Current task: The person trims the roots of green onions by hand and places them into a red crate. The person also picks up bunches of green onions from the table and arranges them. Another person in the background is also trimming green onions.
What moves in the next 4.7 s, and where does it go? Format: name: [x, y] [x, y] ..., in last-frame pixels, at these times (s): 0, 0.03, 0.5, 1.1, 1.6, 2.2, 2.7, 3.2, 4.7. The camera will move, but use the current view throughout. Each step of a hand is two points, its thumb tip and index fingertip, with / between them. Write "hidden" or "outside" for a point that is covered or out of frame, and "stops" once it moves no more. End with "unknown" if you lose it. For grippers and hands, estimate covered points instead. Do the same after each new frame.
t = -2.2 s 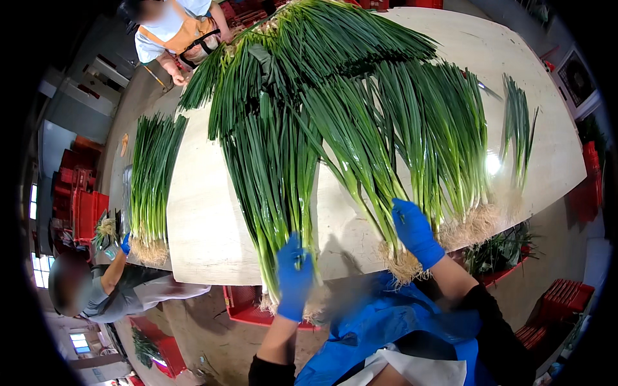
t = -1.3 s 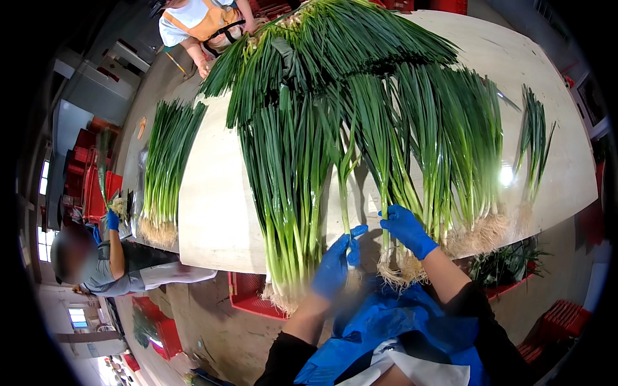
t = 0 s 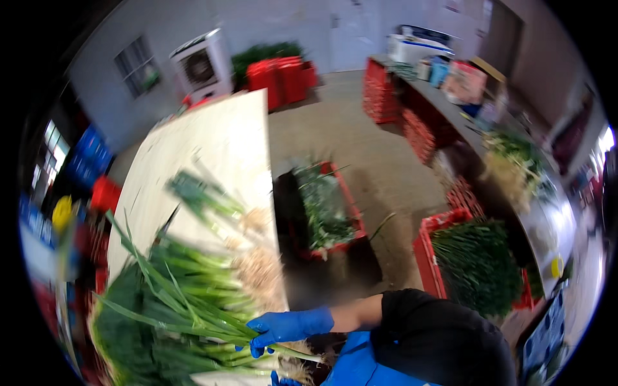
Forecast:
green onion with splayed leaves: [208, 326] [207, 319] [490, 135] hidden hidden hidden hidden hidden hidden
thick green onion: hidden hidden hidden hidden [226, 367] [227, 374] outside outside hidden
left hand: [267, 383]/[277, 370] [266, 383]/[275, 370] [256, 366]/[262, 355] [266, 381]/outside [278, 367]/[263, 373] [284, 384]/[266, 381] outside/[281, 377] outside [268, 376]/[263, 370]
right hand: [250, 349]/[245, 349] [253, 339]/[246, 339] [483, 133]/[478, 131] [377, 207]/[374, 207] [272, 367]/[268, 360] [256, 372]/[256, 371] [235, 385]/outside [252, 360]/[241, 357] [261, 356]/[258, 354]

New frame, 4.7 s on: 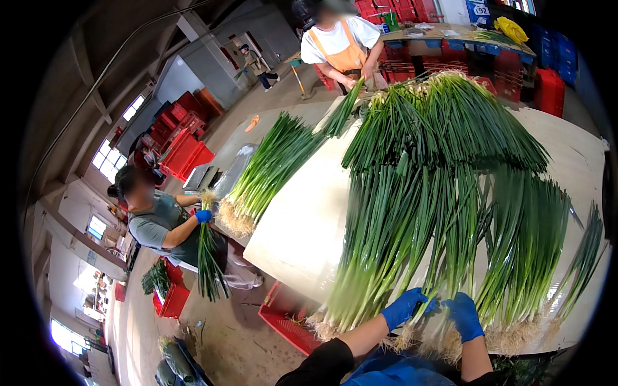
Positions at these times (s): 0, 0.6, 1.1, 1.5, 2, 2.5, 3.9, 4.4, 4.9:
bunch of green onions: [452, 251] [456, 255] [449, 263] [446, 268] [437, 266] [432, 275] [422, 276] [386, 288] [361, 262]
left hand: [428, 298]/[434, 294] [438, 296]/[445, 288] [426, 308]/[436, 292] [432, 305]/[436, 291] [428, 310]/[434, 294] [420, 320]/[429, 305] [398, 328]/[410, 316] [342, 367]/[355, 356] [330, 348]/[343, 333]
right hand: [450, 302]/[452, 297] [450, 299]/[449, 287] [444, 306]/[444, 299] [440, 305]/[443, 304] [440, 298]/[438, 292] [439, 287]/[434, 289] [500, 373]/[493, 373] [401, 296]/[396, 290] [379, 251]/[379, 243]

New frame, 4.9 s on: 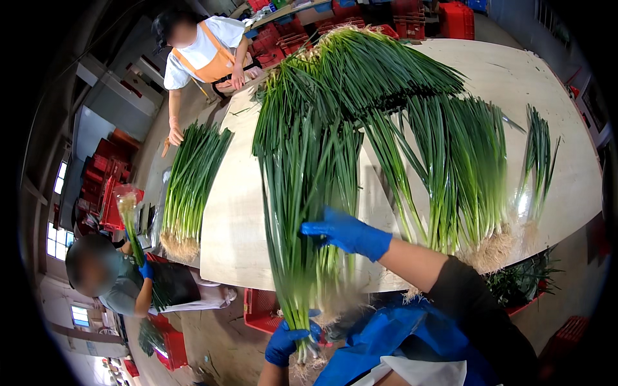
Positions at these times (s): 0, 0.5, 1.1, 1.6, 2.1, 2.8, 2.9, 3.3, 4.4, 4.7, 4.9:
bunch of green onions: [293, 241] [306, 215] hidden hidden hidden hidden hidden hidden hidden hidden hidden
pair of thin green onions: [396, 188] [396, 188] [396, 188] [402, 201] [399, 204] [391, 214] [392, 214] [406, 212] [538, 175] hidden hidden
left hand: [307, 332]/[314, 313] [315, 265]/[309, 251] [399, 252]/[392, 235] [412, 239]/[414, 232] [405, 236]/[408, 226] [393, 239]/[404, 230] [395, 237]/[405, 229] [414, 240]/[409, 225] [443, 220]/[432, 200] [440, 248]/[428, 229] [432, 246]/[431, 235]
right hand: [303, 225]/[302, 217] [417, 223]/[428, 202] [419, 249]/[443, 231] [413, 253]/[412, 242] [407, 257]/[404, 248] [407, 258]/[409, 257] [398, 267]/[397, 269] [404, 281]/[399, 280] [531, 226]/[539, 218] [457, 248]/[463, 235] [438, 251]/[448, 235]

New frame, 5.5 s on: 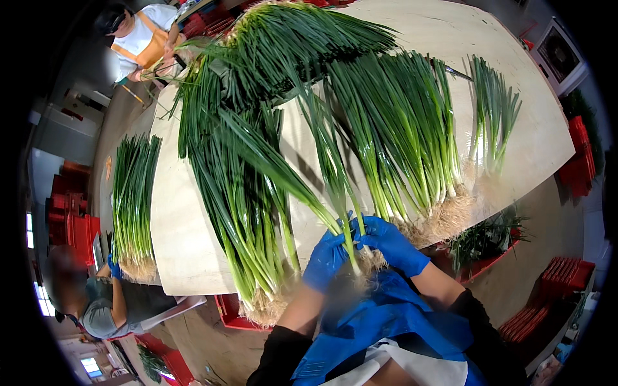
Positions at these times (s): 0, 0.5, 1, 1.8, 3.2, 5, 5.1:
bunch of green onions: [326, 193] [327, 201] [326, 203] [312, 192] [318, 201] [306, 209] [307, 207]
left hand: [345, 234]/[350, 218] [348, 236]/[346, 222] [336, 239]/[339, 222] [347, 227]/[350, 222] [340, 240]/[339, 229] [335, 273]/[335, 257] [335, 275]/[334, 258]
right hand: [362, 239]/[356, 224] [357, 250]/[353, 239] [353, 252]/[350, 242] [371, 228]/[384, 206] [353, 242]/[362, 234] [322, 240]/[330, 234] [321, 239]/[326, 233]

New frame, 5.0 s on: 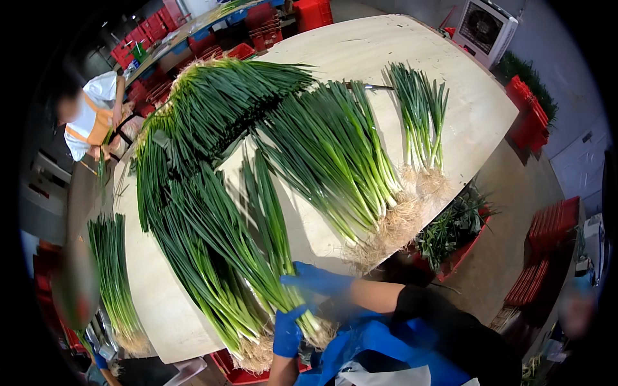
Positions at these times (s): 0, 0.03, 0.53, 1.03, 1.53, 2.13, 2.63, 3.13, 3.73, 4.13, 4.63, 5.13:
bunch of green onions: [263, 256] [263, 253] [258, 270] [243, 280] [207, 274] [201, 270] hidden hidden hidden hidden hidden hidden
pair of slender green onions: hidden hidden hidden hidden hidden [314, 206] [297, 234] [304, 225] [317, 200] [415, 127] hidden hidden
left hand: [304, 307]/[302, 293] [305, 309]/[302, 294] [302, 324]/[300, 303] [278, 322]/[273, 298] [226, 308]/[223, 293] [213, 303]/[194, 293] [311, 255]/[315, 244] [333, 256]/[328, 245] [353, 243]/[341, 224] [356, 225]/[345, 206] [349, 221]/[324, 219] [346, 231]/[339, 223]
right hand: [283, 280]/[292, 273] [282, 279]/[288, 273] [277, 274]/[266, 262] [249, 263]/[242, 257] [245, 262]/[246, 240] [337, 247]/[337, 230] [320, 278]/[314, 272] [339, 275]/[329, 267] [349, 263]/[340, 246] [418, 185]/[413, 166] [403, 182]/[401, 169] [361, 229]/[358, 212]

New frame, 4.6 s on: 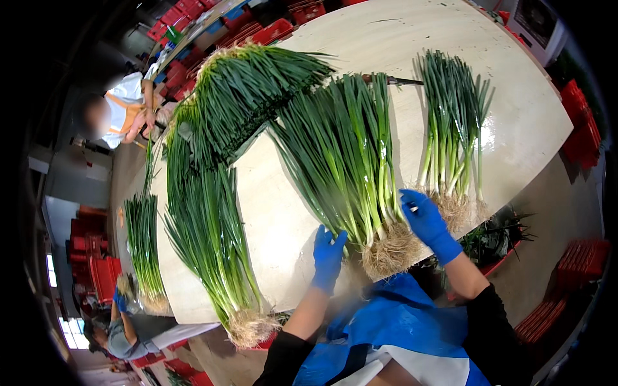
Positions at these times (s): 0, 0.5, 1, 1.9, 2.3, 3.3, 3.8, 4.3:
large bunch of green onions: hidden hidden [342, 181] [319, 200] [305, 208] [282, 223] [268, 233] [268, 235]
left hand: [343, 235]/[324, 226] [342, 242]/[339, 232] [326, 259]/[319, 241] [320, 242]/[325, 236] [316, 249]/[317, 233] [294, 255]/[291, 247] [276, 266]/[280, 257] [275, 256]/[282, 255]
right hand: [406, 206]/[405, 191] [349, 248]/[352, 230] [384, 213]/[397, 190] [347, 242]/[359, 222] [314, 248]/[326, 225] [298, 257]/[307, 242] [282, 281]/[287, 264] [294, 283]/[295, 273]

